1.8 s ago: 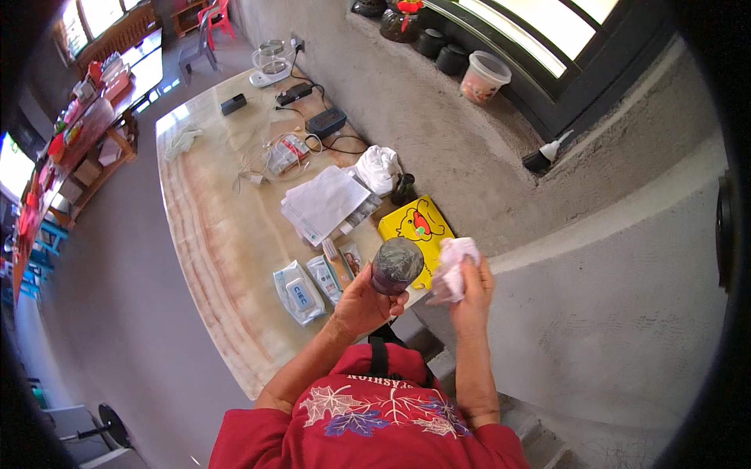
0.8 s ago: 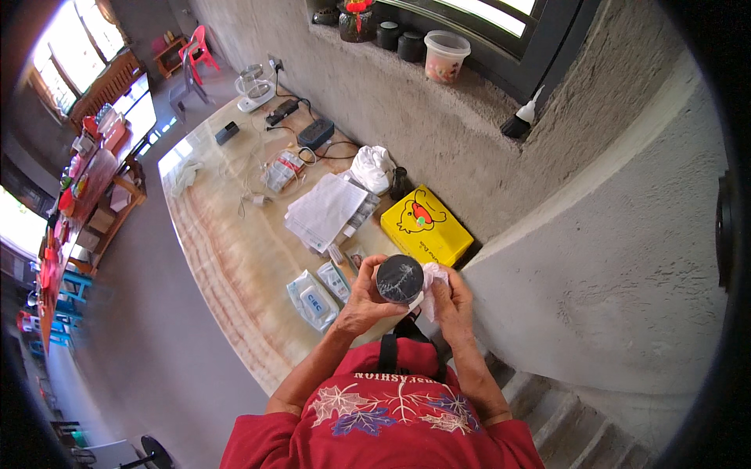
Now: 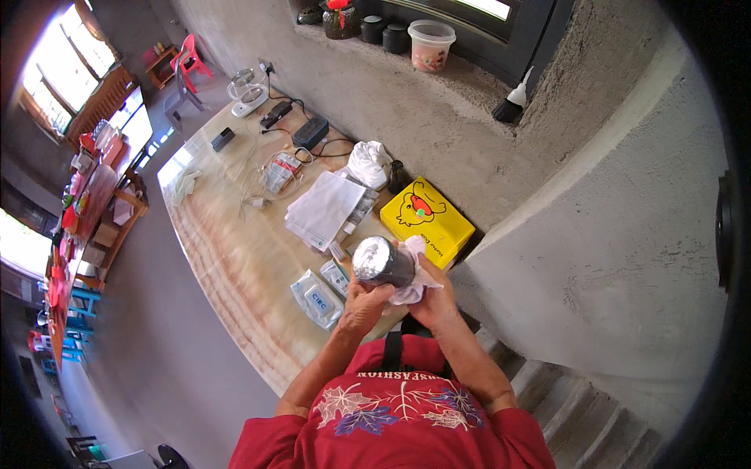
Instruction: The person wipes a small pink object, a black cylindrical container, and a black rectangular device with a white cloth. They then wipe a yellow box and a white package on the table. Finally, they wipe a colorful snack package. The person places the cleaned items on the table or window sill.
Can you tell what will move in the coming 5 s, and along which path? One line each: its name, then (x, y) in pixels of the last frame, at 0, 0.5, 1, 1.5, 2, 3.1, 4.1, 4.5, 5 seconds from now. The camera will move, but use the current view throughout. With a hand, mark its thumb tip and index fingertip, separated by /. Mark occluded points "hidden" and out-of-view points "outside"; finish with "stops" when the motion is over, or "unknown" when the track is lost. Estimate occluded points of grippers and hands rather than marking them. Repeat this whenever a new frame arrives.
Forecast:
pale pink cloth: (415, 272) (421, 289) (399, 291) (402, 270) (402, 279) (422, 269) (390, 268) (400, 296) (425, 281)
black cylindrical container: (383, 263) (373, 257) (367, 252) (372, 270) (389, 288) (391, 289) (363, 266) (370, 271) (393, 214)
left hand: (393, 288)/(381, 249) (376, 274)/(371, 246) (366, 267)/(365, 240) (398, 298)/(368, 249) (411, 309)/(387, 259) (406, 317)/(385, 262) (363, 291)/(376, 241) (368, 295)/(374, 239) (409, 235)/(386, 201)
right hand: (422, 257)/(400, 250) (422, 284)/(417, 263) (414, 296)/(405, 274) (401, 266)/(392, 244) (418, 282)/(402, 258) (419, 266)/(412, 254) (401, 257)/(393, 239) (402, 274)/(387, 276) (436, 266)/(423, 263)

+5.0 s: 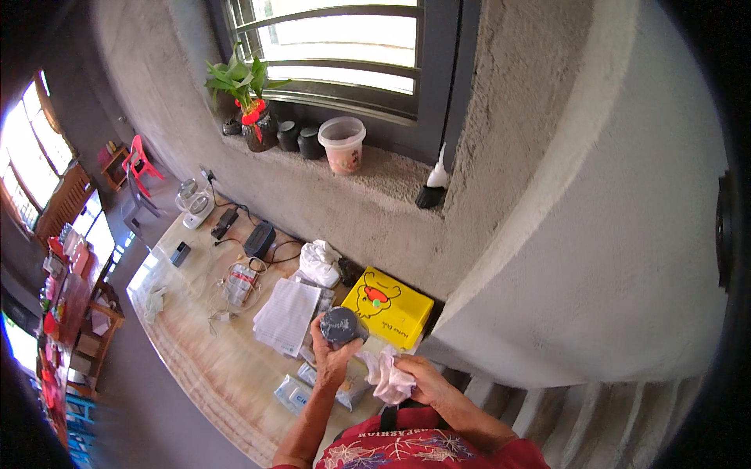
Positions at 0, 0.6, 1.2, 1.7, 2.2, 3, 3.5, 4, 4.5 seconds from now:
pale pink cloth: (388, 375) (417, 346) (415, 341) (415, 344) (384, 285) (363, 393) (363, 347) (356, 350) (360, 375)
black cylindrical container: (340, 327) (380, 173) (384, 162) stops
small black rectangular device: (429, 197) (429, 197) (429, 197) (420, 207) (381, 296) (319, 352) (326, 363) (336, 366) (341, 371)
left hand: (361, 342)/(333, 315) (399, 185)/(368, 165) (414, 190)/(382, 179) (425, 217)/(413, 209) (370, 287)/(384, 278) (309, 348)/(316, 339) (313, 361)/(319, 350) (355, 375)/(327, 352) (360, 380)/(333, 357)
right hand: (395, 360)/(383, 359) (422, 334)/(413, 333) (421, 326)/(411, 328) (422, 332)/(413, 329) (396, 299)/(394, 277) (369, 386)/(352, 374) (375, 356)/(367, 336) (372, 359)/(358, 344) (373, 374)/(361, 369)

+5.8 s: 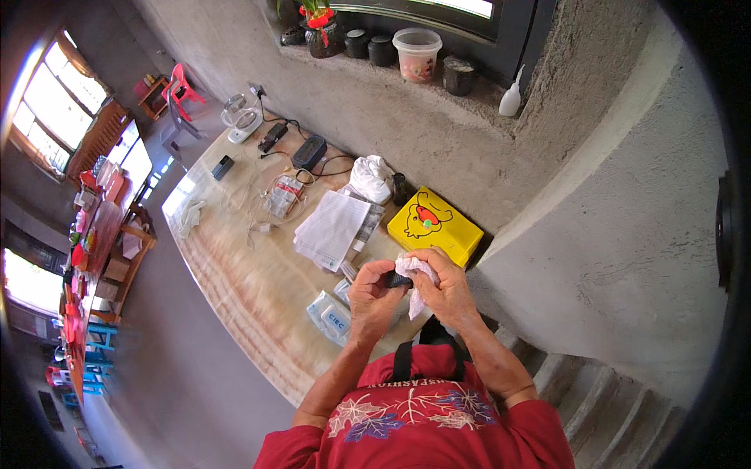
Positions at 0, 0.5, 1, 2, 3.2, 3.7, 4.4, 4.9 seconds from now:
pale pink cloth: (415, 276) (399, 270) (395, 279) (433, 261) (424, 282) (405, 274) (423, 279) (404, 289)
small black rectangular device: (395, 279) (382, 278) (384, 253) (403, 282) (404, 283) (388, 258) (401, 270) (390, 279)
left hand: (407, 290)/(396, 266) (401, 282)/(393, 260) (381, 262)/(380, 256) (393, 278)/(405, 267) (404, 294)/(411, 277) (395, 274)/(392, 257) (401, 283)/(386, 265) (392, 289)/(398, 270)
right hand: (420, 273)/(416, 256) (416, 279)/(408, 258) (403, 295)/(395, 278) (432, 266)/(426, 247) (420, 273)/(413, 265) (405, 272)/(410, 246) (420, 272)/(415, 261) (406, 290)/(401, 270)

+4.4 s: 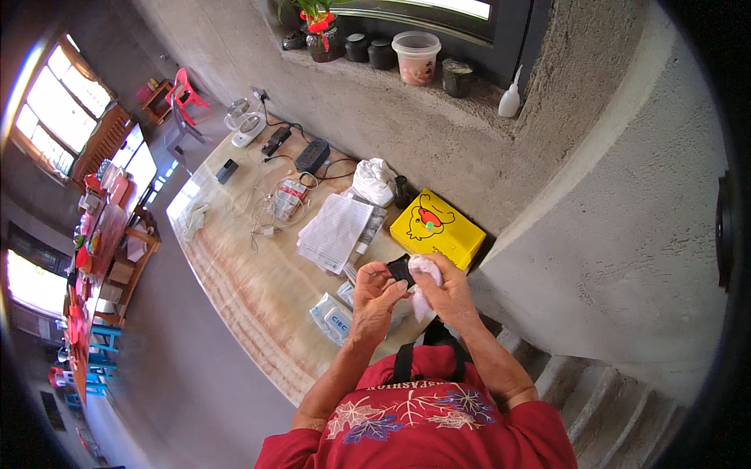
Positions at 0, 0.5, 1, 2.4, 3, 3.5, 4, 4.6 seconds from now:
pale pink cloth: (424, 279) (405, 289) (428, 309) (438, 267) (439, 286) (457, 281) (466, 258) (463, 260)
small black rectangular device: (401, 270) (392, 279) (385, 282) (392, 285) (428, 262) (437, 181) (456, 61) (455, 60)
left hand: (401, 283)/(387, 265) (393, 289)/(399, 270) (375, 281)/(392, 270) (394, 294)/(398, 272) (430, 274)/(427, 249) (436, 187)/(431, 178) (461, 70)/(446, 60) (461, 71)/(441, 61)
right hand: (420, 272)/(416, 261) (407, 290)/(402, 271) (429, 312)/(417, 293) (438, 274)/(435, 256) (441, 265)/(435, 258) (455, 271)/(449, 271) (465, 248)/(459, 247) (463, 250)/(456, 250)

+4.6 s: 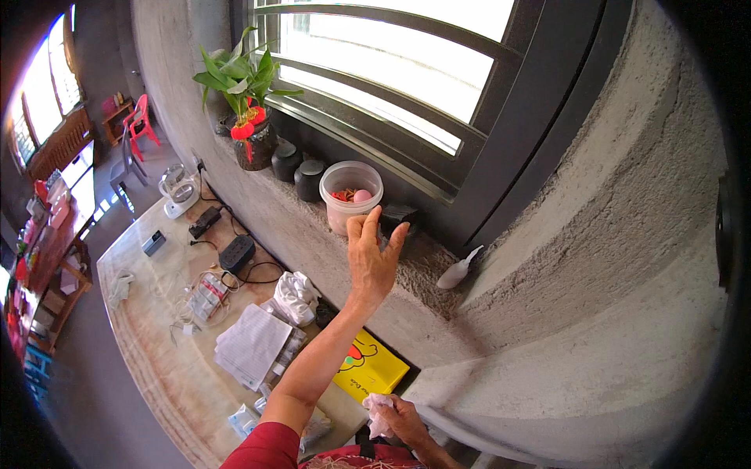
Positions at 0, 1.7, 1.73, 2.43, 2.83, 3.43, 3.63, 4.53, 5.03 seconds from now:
pale pink cloth: (378, 414) (342, 431) (338, 432) outside (330, 462) (320, 465) (344, 453) (297, 459) (302, 466)
white squeeze bottle with nozzle: (454, 273) (335, 421) (328, 425) (306, 466) outside (309, 468) (316, 466) (292, 435) (304, 441)
left hand: (400, 228)/(378, 209) (335, 432)/(345, 412) (330, 435)/(340, 414) (295, 455)/(311, 440) (303, 461)/(320, 446) (318, 468)/(313, 449) (314, 466)/(320, 451) (306, 458)/(302, 434) (300, 455)/(314, 430)
right hand: (378, 406)/(372, 401) (347, 423)/(331, 406) (341, 426)/(326, 411) (308, 466)/(291, 449) (329, 459)/(314, 442) (323, 458)/(316, 447) (345, 449)/(329, 439) (291, 468)/(295, 441) outside/(295, 454)

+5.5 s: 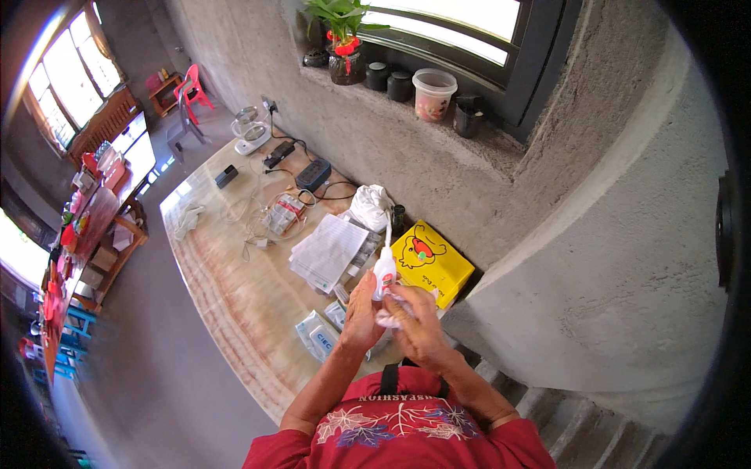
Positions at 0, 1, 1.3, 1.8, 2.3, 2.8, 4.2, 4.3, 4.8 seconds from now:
pale pink cloth: (391, 314) (414, 290) (410, 300) (396, 291) (424, 273) (400, 299) (438, 331) (439, 339) (439, 303)
white squeeze bottle with nozzle: (385, 272) (400, 279) (394, 290) (371, 279) (390, 286) (384, 280) (418, 318) (426, 326) (420, 301)
left hand: (366, 275)/(388, 265) (402, 276)/(408, 257) (392, 281)/(396, 266) (375, 273)/(379, 253) (385, 273)/(390, 259) (379, 276)/(394, 262) (414, 322)/(419, 307) (418, 337)/(427, 324) (423, 313)/(413, 292)
right hand: (396, 321)/(390, 297) (405, 300)/(404, 270) (419, 306)/(416, 290) (393, 289)/(385, 269) (426, 278)/(421, 260) (396, 305)/(391, 271) (438, 294)/(412, 312) (432, 309)/(411, 320) (434, 277)/(410, 277)

